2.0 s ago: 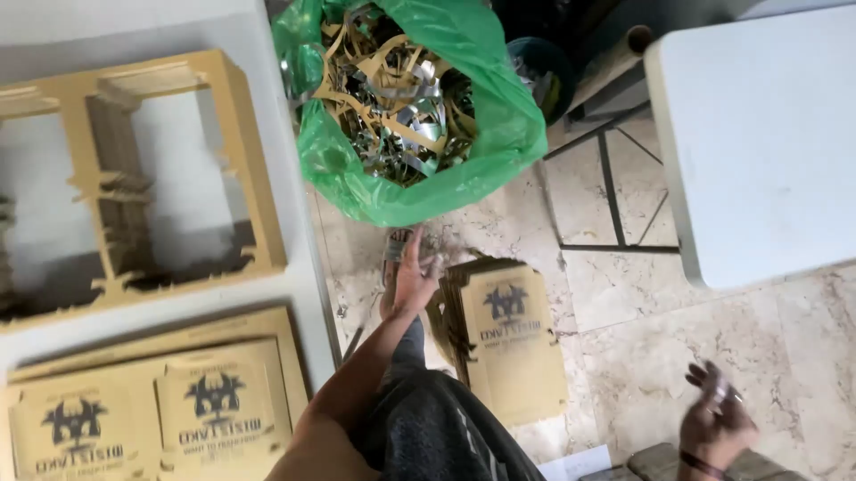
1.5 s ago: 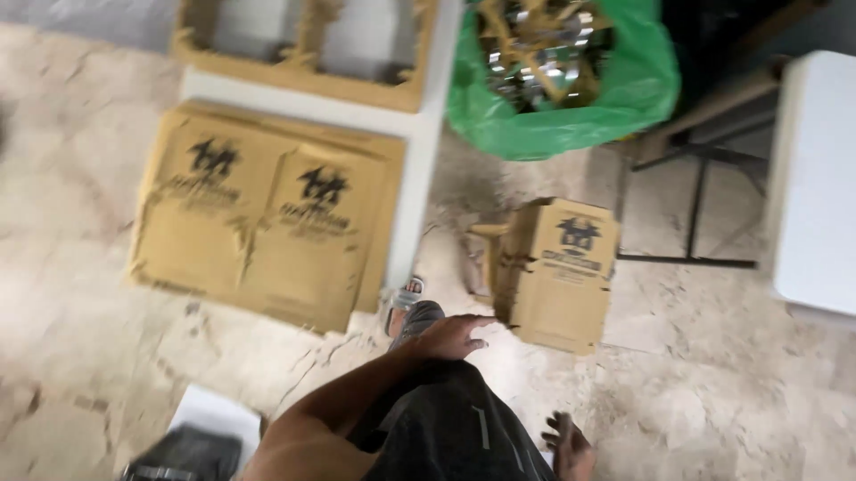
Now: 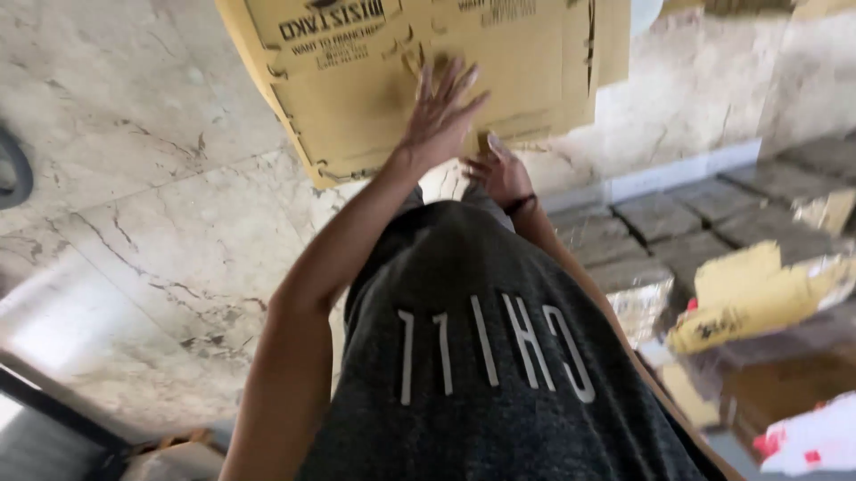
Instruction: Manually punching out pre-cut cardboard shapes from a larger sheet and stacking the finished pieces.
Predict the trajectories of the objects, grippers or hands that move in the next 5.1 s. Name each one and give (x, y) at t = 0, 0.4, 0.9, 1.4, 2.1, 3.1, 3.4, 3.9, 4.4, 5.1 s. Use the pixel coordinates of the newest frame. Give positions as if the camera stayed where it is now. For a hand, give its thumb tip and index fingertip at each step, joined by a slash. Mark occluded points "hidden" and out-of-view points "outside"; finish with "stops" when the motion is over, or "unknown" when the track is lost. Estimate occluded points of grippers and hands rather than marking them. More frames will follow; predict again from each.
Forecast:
printed cardboard box blank: (341, 73) (341, 73) (341, 73) (341, 73) (341, 73) (515, 132) (598, 197) (512, 182) (434, 168) (347, 24)
printed cardboard box blank: (508, 60) (508, 60) (508, 60) (508, 60) outside (685, 116) (789, 237) outside (745, 172) (520, 51)
left hand: (459, 126)/(491, 93) (464, 147)/(495, 117) (460, 156)/(490, 117) (465, 164)/(488, 121) (588, 78)/(595, 96) (568, 75)/(572, 102) (579, 63)/(583, 91) (514, 207)/(531, 200) (385, 59)/(390, 49) (431, 121)/(449, 84)
right hand: (489, 137)/(476, 138) (491, 138)/(483, 154) (496, 148)/(486, 159) (527, 135)/(520, 129) (536, 128)/(533, 144) (667, 152)/(633, 149) (746, 290)/(704, 299) outside/(790, 382) outside (546, 138)/(540, 145)

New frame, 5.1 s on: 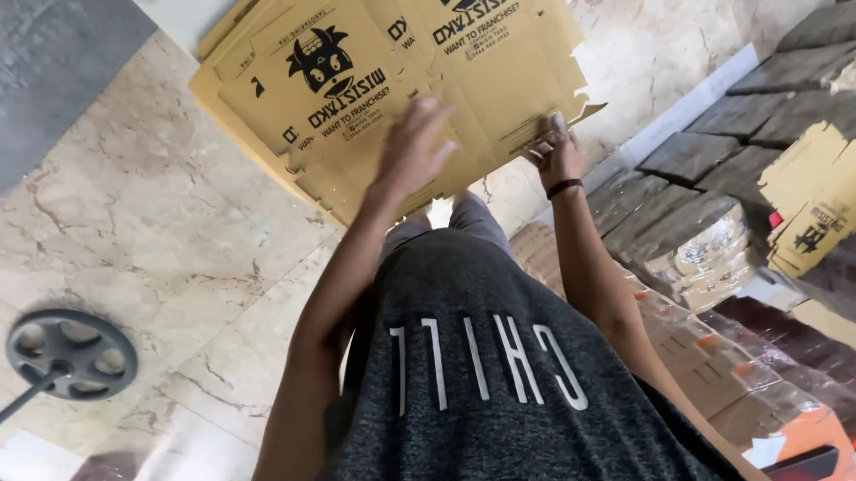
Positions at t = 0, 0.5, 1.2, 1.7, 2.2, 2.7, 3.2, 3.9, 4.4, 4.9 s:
printed cardboard box blank: (502, 53) (550, 41) stops
left hand: (453, 140)/(458, 102) (498, 126)/(515, 84) (497, 139)/(514, 82) (490, 132)/(513, 77) (485, 121)/(515, 77) (470, 110)/(514, 75) (458, 135)/(464, 85) (458, 155)/(417, 99) (447, 158)/(420, 109) (418, 164)/(428, 108)
right hand: (556, 117)/(553, 126) (477, 169)/(486, 177) (489, 160)/(489, 169) (490, 160)/(488, 165) (497, 152)/(491, 160) (480, 161)/(475, 169) (485, 162)/(480, 166) (473, 164)/(471, 157) (475, 165)/(468, 169) (464, 174)/(457, 173)

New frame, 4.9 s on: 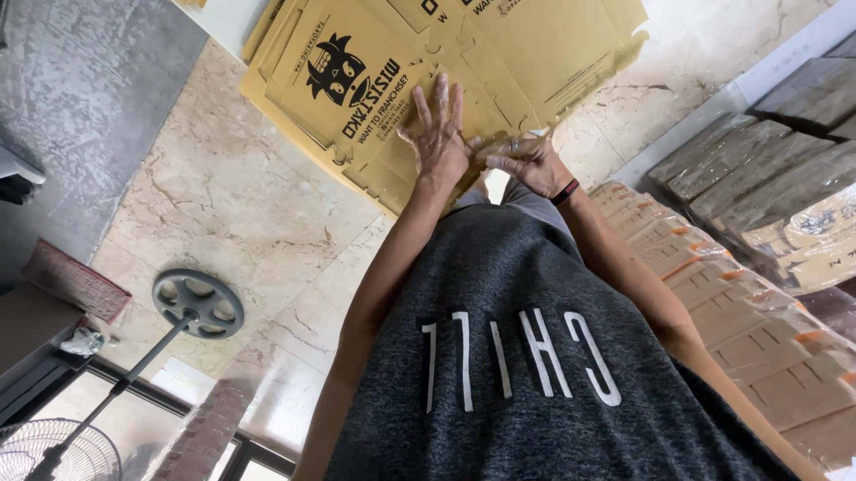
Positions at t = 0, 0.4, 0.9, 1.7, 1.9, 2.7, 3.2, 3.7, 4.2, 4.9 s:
printed cardboard box blank: (374, 114) (374, 114) (374, 114) (374, 114) (374, 114) (374, 114) (374, 114) (374, 114) (374, 114) (396, 109)
printed cardboard box blank: (542, 47) (542, 47) (542, 47) (542, 47) (542, 47) (542, 47) (542, 47) (542, 47) (542, 47) outside
thin cardboard waste strip: (508, 139) (542, 127) (533, 136) (583, 137) (650, 146) outside outside outside hidden hidden
left hand: (449, 143)/(455, 82) (462, 138)/(457, 89) (478, 141)/(468, 79) (588, 188)/(607, 103) (640, 173)/(675, 131) (704, 66)/(714, 38) (698, 43)/outside unknown
right hand: (488, 161)/(480, 159) (511, 133)/(507, 139) (505, 147)/(508, 158) (569, 175)/(582, 188) (636, 169)/(650, 183) outside/(644, 7) outside outside unknown

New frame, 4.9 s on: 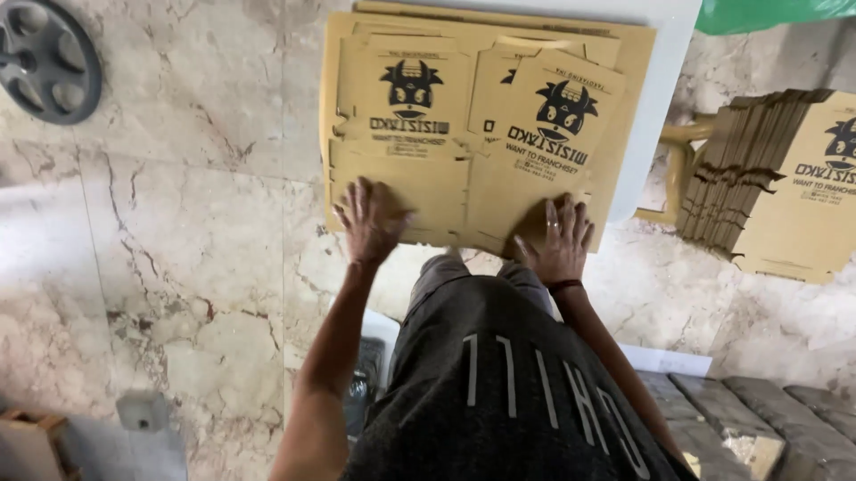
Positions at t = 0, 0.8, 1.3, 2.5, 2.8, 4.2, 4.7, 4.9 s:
printed cardboard box blank: (404, 147) (451, 160) (451, 167) (491, 179) (556, 189) (802, 180) (786, 192) (786, 192)
printed cardboard box blank: (546, 154) (582, 162) (623, 192) (537, 222) (598, 214) hidden hidden hidden
left hand: (411, 218)/(379, 179) (412, 202)/(398, 166) (393, 187)/(387, 169) (440, 196)/(422, 174) (500, 217)/(488, 195) (759, 220)/(743, 189) (685, 260)/(685, 247) (410, 189)/(396, 178)
right hand: (514, 236)/(549, 198) (565, 242)/(623, 226) (624, 282)/(630, 280) (558, 258)/(538, 263) (609, 253)/(599, 249) (794, 243)/(823, 246) (795, 248)/(804, 265) (604, 262)/(588, 271)

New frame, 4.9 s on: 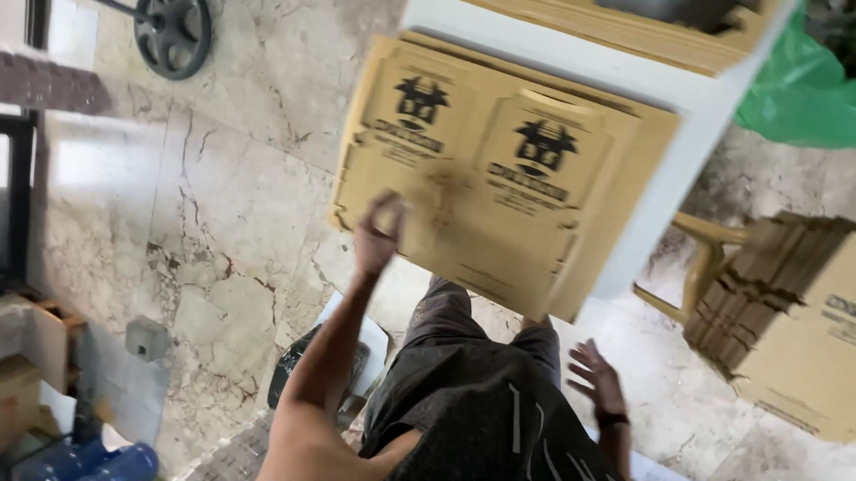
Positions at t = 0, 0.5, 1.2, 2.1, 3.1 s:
large die-cut cardboard sheet: (475, 174) (468, 169) (494, 179) (505, 178) (490, 170)
left hand: (403, 208)/(395, 193) (338, 193)/(338, 187) (367, 142)/(360, 127) (415, 66)/(416, 16) (422, 51)/(435, 79)
right hand: (591, 342)/(575, 346) (542, 296)/(541, 300) (567, 303)/(576, 309) (555, 304)/(563, 308) (558, 303)/(569, 307)

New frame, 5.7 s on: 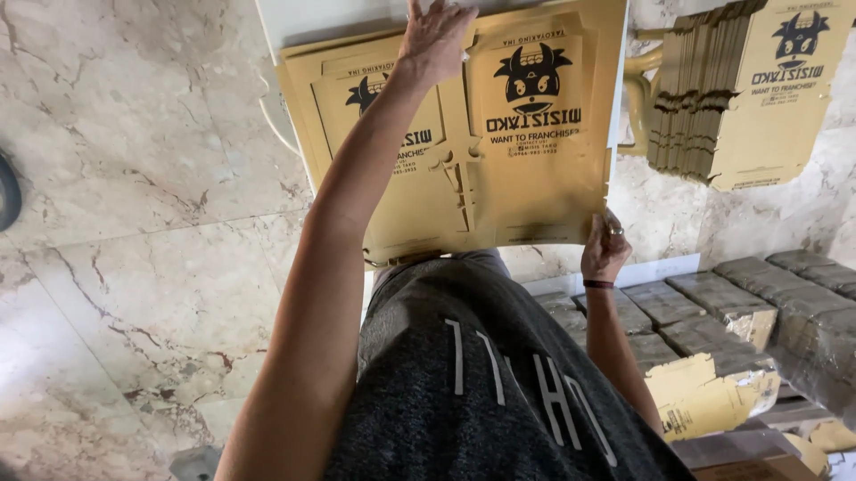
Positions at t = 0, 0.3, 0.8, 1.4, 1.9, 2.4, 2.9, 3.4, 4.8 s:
large die-cut cardboard sheet: (461, 147) (448, 148) (432, 150) stops
left hand: (439, 50)/(471, 14) (463, 116)/(494, 71) (515, 216)/(553, 209) (572, 216)/(558, 161) (572, 207)/(561, 151) (554, 214)/(563, 153) (562, 226)/(575, 161) (553, 218)/(574, 159) (488, 231)/(531, 218)
right hand: (599, 213)/(600, 209) (590, 223)/(581, 225) (573, 231)/(562, 246) (573, 240)/(568, 247) (576, 227)/(579, 234) (573, 231)/(574, 225) (587, 227)/(569, 237) (571, 231)/(575, 254) (501, 242)/(485, 256)

